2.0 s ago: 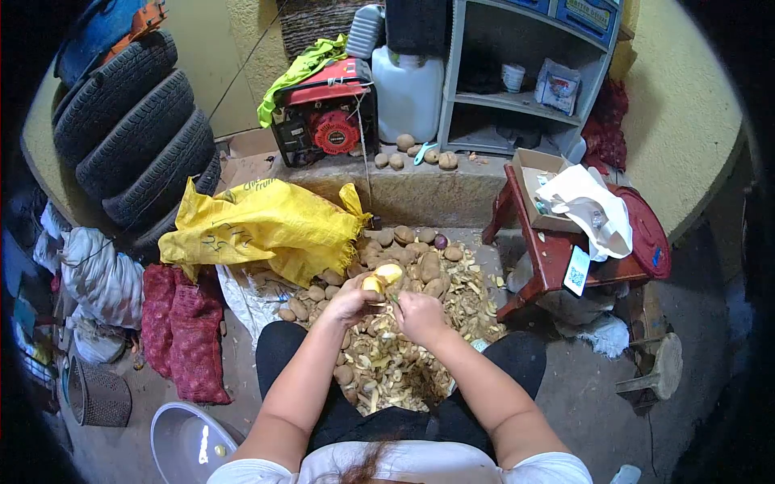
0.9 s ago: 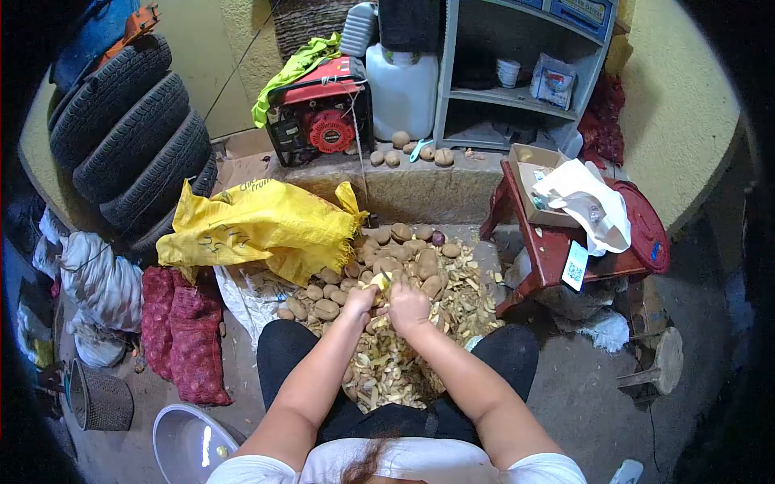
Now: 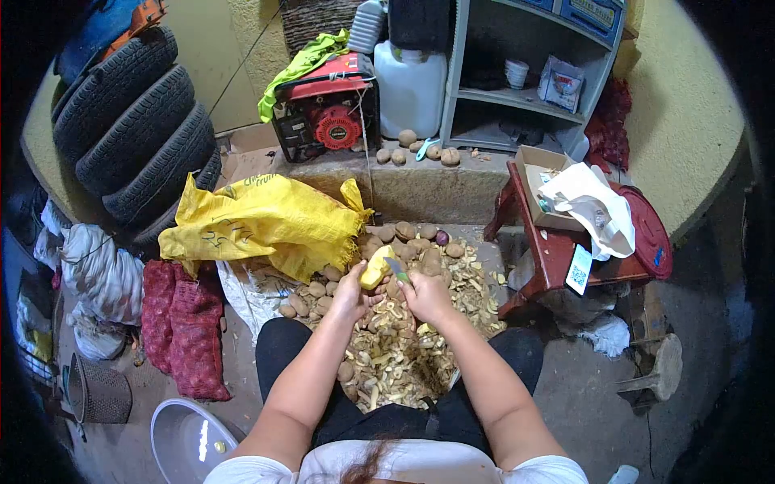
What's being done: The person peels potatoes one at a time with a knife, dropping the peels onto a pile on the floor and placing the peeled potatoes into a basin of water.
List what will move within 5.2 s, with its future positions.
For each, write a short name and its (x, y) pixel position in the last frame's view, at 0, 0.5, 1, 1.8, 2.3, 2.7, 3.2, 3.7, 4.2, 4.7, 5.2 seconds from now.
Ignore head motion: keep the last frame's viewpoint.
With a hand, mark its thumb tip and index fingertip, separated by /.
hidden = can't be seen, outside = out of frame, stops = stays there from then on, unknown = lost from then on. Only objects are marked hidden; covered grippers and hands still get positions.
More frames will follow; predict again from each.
oblong peeled potato: (378, 267) (382, 269) (381, 274) (376, 281) (378, 283) (378, 279) (375, 280) (325, 281) (224, 362) (356, 328) (384, 324)
green-handled knife: (402, 276) (398, 276) (397, 283) (391, 291) (397, 288) (394, 287) (407, 293) (417, 296) (393, 317) (421, 283) (424, 265)
orange vegetable peeler: hidden hidden hidden hidden (416, 327) (416, 320) (417, 312) (415, 308) (413, 304) (411, 300) (398, 303)
left hand: (363, 262)/(380, 268) (365, 264)/(381, 269) (366, 268)/(382, 277) (361, 276)/(378, 283) (365, 278)/(379, 285) (362, 274)/(376, 278) (362, 277)/(373, 278) (322, 298)/(309, 273) (233, 375)/(212, 354) (354, 338)/(344, 326) (379, 337)/(370, 325)
right hand: (402, 283)/(410, 285) (400, 284)/(410, 284) (401, 291)/(406, 289) (396, 299)/(395, 291) (398, 292)/(404, 293) (393, 294)/(400, 293) (402, 285)/(395, 292) (414, 302)/(425, 303) (394, 325)/(405, 319) (411, 278)/(411, 284) (412, 271)/(420, 274)

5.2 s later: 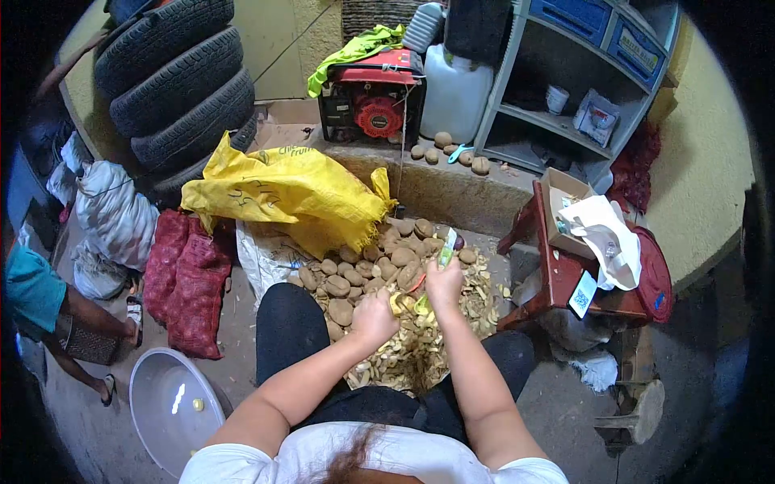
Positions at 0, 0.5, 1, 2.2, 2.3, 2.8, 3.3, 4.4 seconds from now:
oblong peeled potato: (397, 304) (399, 309) (397, 308) hidden hidden (231, 295) (180, 419) hidden
green-handled knife: (446, 255) (458, 260) (448, 256) (446, 164) (416, 130) (488, 190) (474, 266) (472, 129)
orange vegetable peeler: (414, 287) (437, 282) (423, 286) (432, 214) (412, 193) (468, 226) (463, 290) (455, 170)
left hand: (390, 316)/(384, 302) (389, 318)/(388, 298) (390, 319)/(391, 302) (445, 392)/(455, 382) (510, 419)/(525, 409) (237, 305)/(223, 282) (182, 419)/(173, 421) (375, 263)/(390, 249)
right hand: (433, 259)/(440, 263) (445, 265)/(450, 270) (438, 261)/(443, 263) (436, 171)/(448, 171) (408, 138)/(424, 134) (475, 190)/(483, 195) (464, 270)/(467, 266) (460, 133)/(467, 137)

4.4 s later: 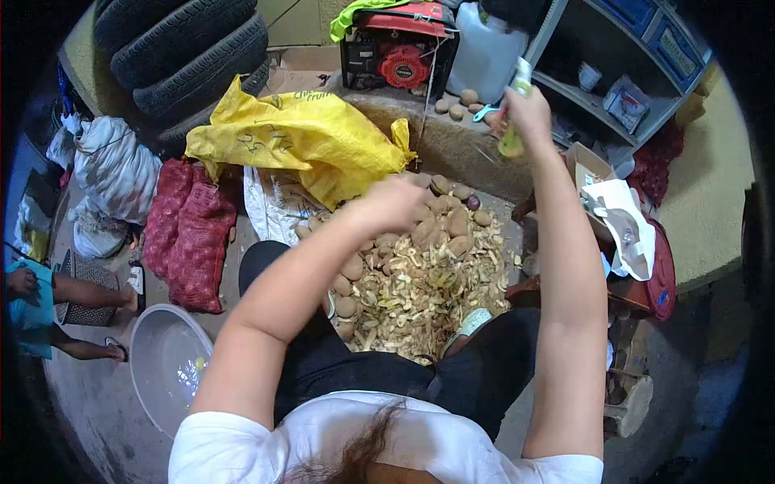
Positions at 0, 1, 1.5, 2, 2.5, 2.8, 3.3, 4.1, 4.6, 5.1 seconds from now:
large round potato: hidden hidden (404, 213) (370, 236) (396, 221) (419, 239) (432, 250) (427, 248) (432, 257) (427, 252)
green-handled knife: (521, 88) (489, 222) (496, 220) (534, 352) (484, 211) (488, 202) (487, 200) (487, 200) (478, 204) (480, 206)
orange vegetable peeler: (498, 128) (478, 257) (479, 237) (512, 385) (463, 253) (453, 226) (453, 233) (454, 229) (452, 236) (451, 236)
left hand: (406, 218)/(422, 203) (355, 304)/(352, 295) (388, 208)/(403, 204) (356, 207)/(380, 212) (387, 198)/(405, 204) (416, 221)/(423, 225) (429, 227)/(436, 235) (425, 227)/(435, 237) (432, 236)/(436, 244) (423, 228)/(424, 234)
right hand: (508, 90)/(513, 96) (482, 227)/(484, 226) (486, 214)/(484, 216) (527, 350)/(524, 355) (472, 212)/(472, 214) (473, 202)/(476, 205) (476, 201)/(486, 201) (475, 203)/(480, 204) (472, 207)/(475, 211) (471, 207)/(475, 214)

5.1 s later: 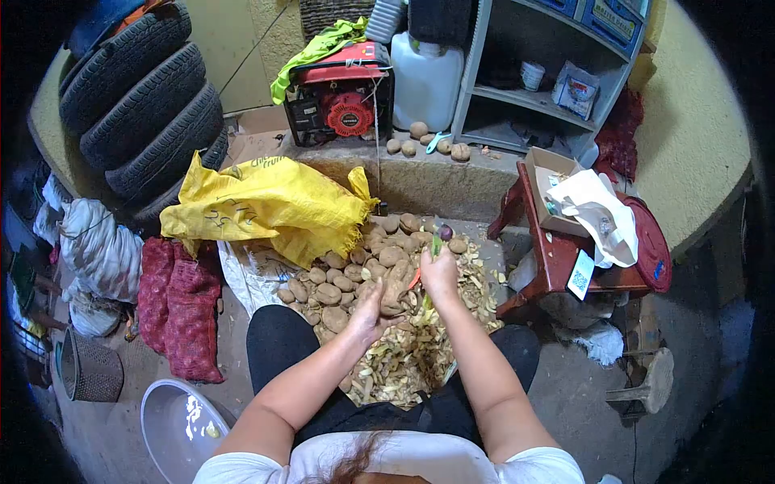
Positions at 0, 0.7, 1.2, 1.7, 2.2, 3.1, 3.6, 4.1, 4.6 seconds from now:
large round potato: (392, 301) (405, 314) (395, 304) (406, 310) (403, 306) (401, 313) (407, 313) (408, 317) (410, 320)
orange vegetable peeler: (413, 281) (424, 275) (415, 281) (413, 287) (422, 281) (423, 281) (426, 276) (411, 295) (412, 296)
left hand: (382, 280)/(387, 284) (396, 291)/(403, 294) (386, 282)/(403, 286) (393, 287)/(401, 287) (411, 309)/(407, 293) (401, 322)/(408, 298) (402, 323)/(409, 295) (417, 332)/(410, 299) (418, 338)/(417, 305)

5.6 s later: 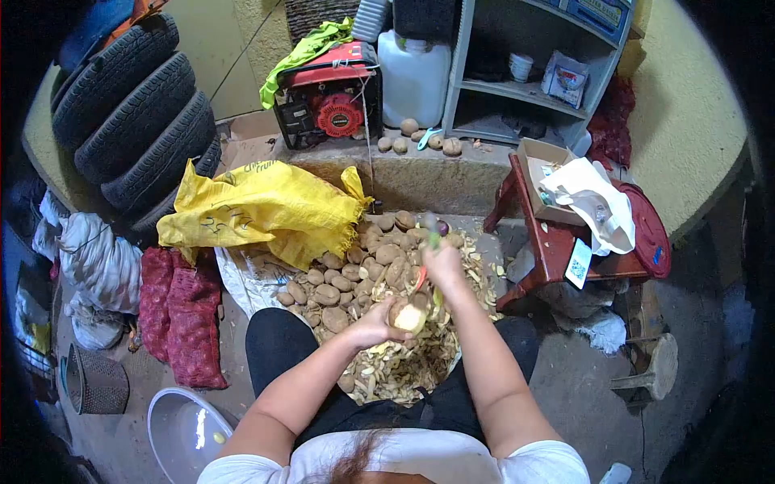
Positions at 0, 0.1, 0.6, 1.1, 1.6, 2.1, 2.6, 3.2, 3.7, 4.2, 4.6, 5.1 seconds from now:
large round potato: (408, 317) (406, 318) (409, 319) (396, 299) (393, 296) (392, 303) (391, 304) (380, 301) (385, 309) (378, 300) (383, 293) (391, 302)
green-handled knife: (434, 240) (465, 228) (434, 241) (461, 228) (437, 237) (425, 238) (438, 234) (454, 230) (429, 237) (446, 240) (431, 238) (416, 239)
orange vegetable peeler: (419, 281) (440, 263) (421, 278) (439, 260) (417, 274) (401, 282) (411, 272) (430, 264) (407, 273) (425, 266) (407, 276) (392, 292)
left hand: (409, 336)/(399, 298) (409, 339)/(402, 300) (414, 342)/(410, 303) (383, 286)/(398, 287) (379, 279)/(396, 282) (381, 283)/(395, 291) (378, 282)/(395, 290) (367, 277)/(384, 286) (377, 284)/(388, 289) (362, 277)/(380, 283) (368, 277)/(390, 281) (379, 283)/(398, 290)
right hand: (432, 240)/(440, 244) (456, 231)/(463, 237) (427, 247)/(435, 249) (452, 232)/(461, 235) (427, 241)/(436, 244) (415, 243)/(424, 247) (427, 238)/(433, 246) (444, 231)/(449, 240) (418, 241)/(426, 248) (435, 242)/(436, 251) (420, 241)/(427, 245) (407, 246)/(420, 248)

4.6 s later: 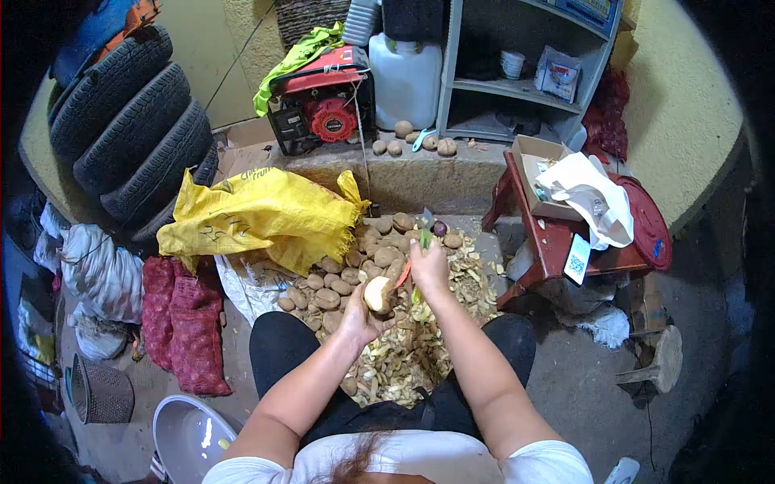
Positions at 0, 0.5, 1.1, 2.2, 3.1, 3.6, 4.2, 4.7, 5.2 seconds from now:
large round potato: (379, 295) (388, 304) (388, 307) (386, 300) (396, 308) (398, 308) (383, 301) (392, 307) (391, 315)
green-handled knife: (425, 238) (410, 240) (449, 239) (422, 242) (441, 241) (428, 238) (439, 233) (421, 243) (442, 242)
orange vegetable peeler: (402, 277) (388, 293) (425, 267) (400, 282) (420, 271) (408, 280) (415, 268) (398, 286) (422, 271)
left hand: (364, 279)/(386, 283) (375, 286)/(394, 292) (380, 289)/(393, 295) (371, 285)/(386, 287) (388, 294)/(398, 298) (386, 288)/(394, 293) (375, 286)/(386, 287) (383, 288)/(391, 295) (389, 297)/(398, 299)
right hand: (414, 242)/(422, 246) (401, 248)/(414, 249) (440, 239)/(445, 248) (413, 249)/(423, 254) (432, 247)/(439, 253) (419, 244)/(430, 248) (428, 239)/(437, 244) (411, 250)/(421, 257) (431, 246)/(436, 254)

